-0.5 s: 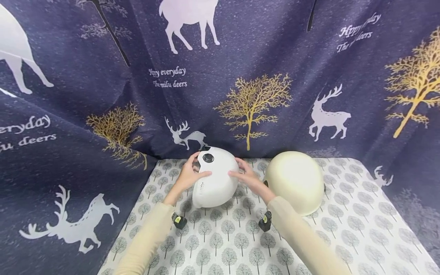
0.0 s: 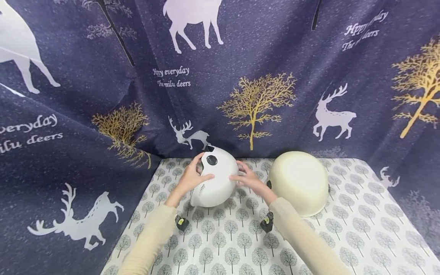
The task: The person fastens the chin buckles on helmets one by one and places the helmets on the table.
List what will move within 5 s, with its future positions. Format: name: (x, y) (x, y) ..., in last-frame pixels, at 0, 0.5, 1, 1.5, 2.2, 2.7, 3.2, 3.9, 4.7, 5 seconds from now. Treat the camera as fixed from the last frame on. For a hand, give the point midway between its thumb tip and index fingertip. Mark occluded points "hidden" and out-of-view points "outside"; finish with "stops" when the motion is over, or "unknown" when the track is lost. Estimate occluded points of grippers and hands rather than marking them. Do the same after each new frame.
left hand: (207, 164) (214, 165) (214, 166) (210, 168) (212, 173) (215, 174) (219, 177) (202, 180) (193, 177) (193, 177)
right hand: (233, 169) (233, 165) (229, 167) (227, 169) (227, 172) (223, 165) (224, 166) (232, 167) (238, 172) (238, 173)

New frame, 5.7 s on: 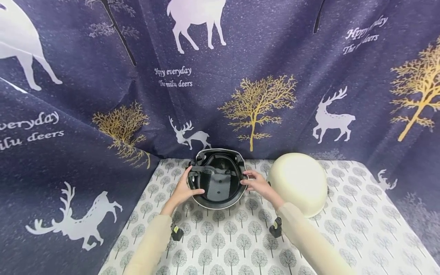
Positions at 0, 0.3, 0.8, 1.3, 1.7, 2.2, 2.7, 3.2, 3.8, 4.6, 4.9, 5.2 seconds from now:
left hand: (196, 178) (197, 179) (198, 177) (187, 172) (183, 168) (186, 169) (189, 171) (191, 173) (192, 173) (194, 172) (194, 170) (194, 168)
right hand: (241, 178) (243, 178) (246, 178) (243, 171) (229, 169) (212, 174) (201, 178) (198, 183) (203, 183) (206, 182) (212, 175) (214, 172)

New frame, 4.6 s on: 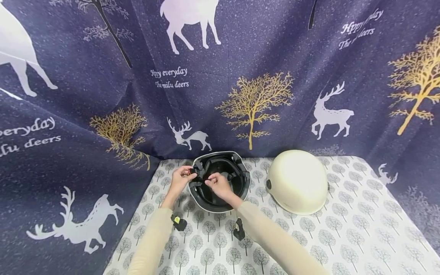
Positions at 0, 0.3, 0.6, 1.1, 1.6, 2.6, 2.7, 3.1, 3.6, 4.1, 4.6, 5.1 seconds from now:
left hand: (193, 172) (194, 170) (193, 168) (194, 166) (197, 166) (202, 170) (203, 171) (207, 172) (210, 174) (212, 173) (208, 176) (198, 175)
right hand: (206, 181) (211, 175) (214, 172) (215, 168) (214, 170) (212, 167) (212, 168) (213, 168) (211, 171) (213, 171) (217, 174) (229, 164)

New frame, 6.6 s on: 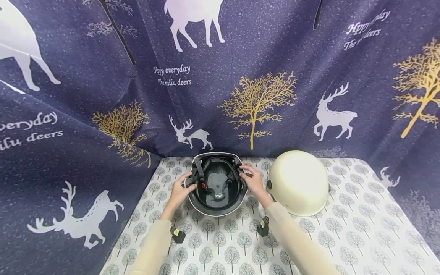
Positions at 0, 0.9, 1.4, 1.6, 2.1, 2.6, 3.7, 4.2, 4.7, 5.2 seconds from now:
white helmet: (217, 183) (220, 182) (223, 179) (221, 178) (220, 177) (221, 176) (216, 172) stops
left hand: (193, 179) (198, 172) (200, 170) (198, 170) (197, 171) (200, 169) (199, 166) (202, 164) (203, 162) (202, 159)
right hand: (240, 171) (245, 178) (248, 182) (245, 182) (244, 181) (246, 186) (235, 185) (225, 190) (219, 196) (217, 196)

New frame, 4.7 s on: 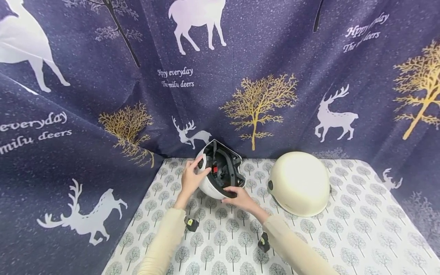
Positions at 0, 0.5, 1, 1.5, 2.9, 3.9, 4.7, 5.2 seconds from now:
left hand: (205, 162) (204, 159) (210, 162) (214, 162) (210, 162) (218, 166) (212, 164) (212, 164)
right hand: (221, 196) (218, 195) (217, 196) (219, 190) (216, 185) (221, 172) (228, 173) (236, 159)

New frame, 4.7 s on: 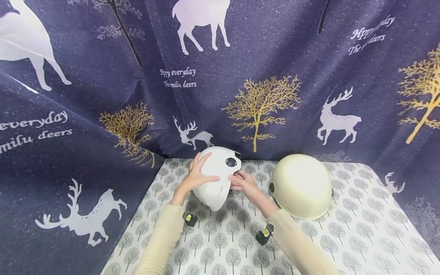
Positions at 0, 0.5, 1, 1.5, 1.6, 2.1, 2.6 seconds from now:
left hand: (213, 165) (214, 165) (217, 167) (213, 168) (211, 168) (210, 171) (206, 175)
right hand: (229, 175) (238, 160) (228, 164) (236, 164) (237, 165) (240, 170) (235, 170)

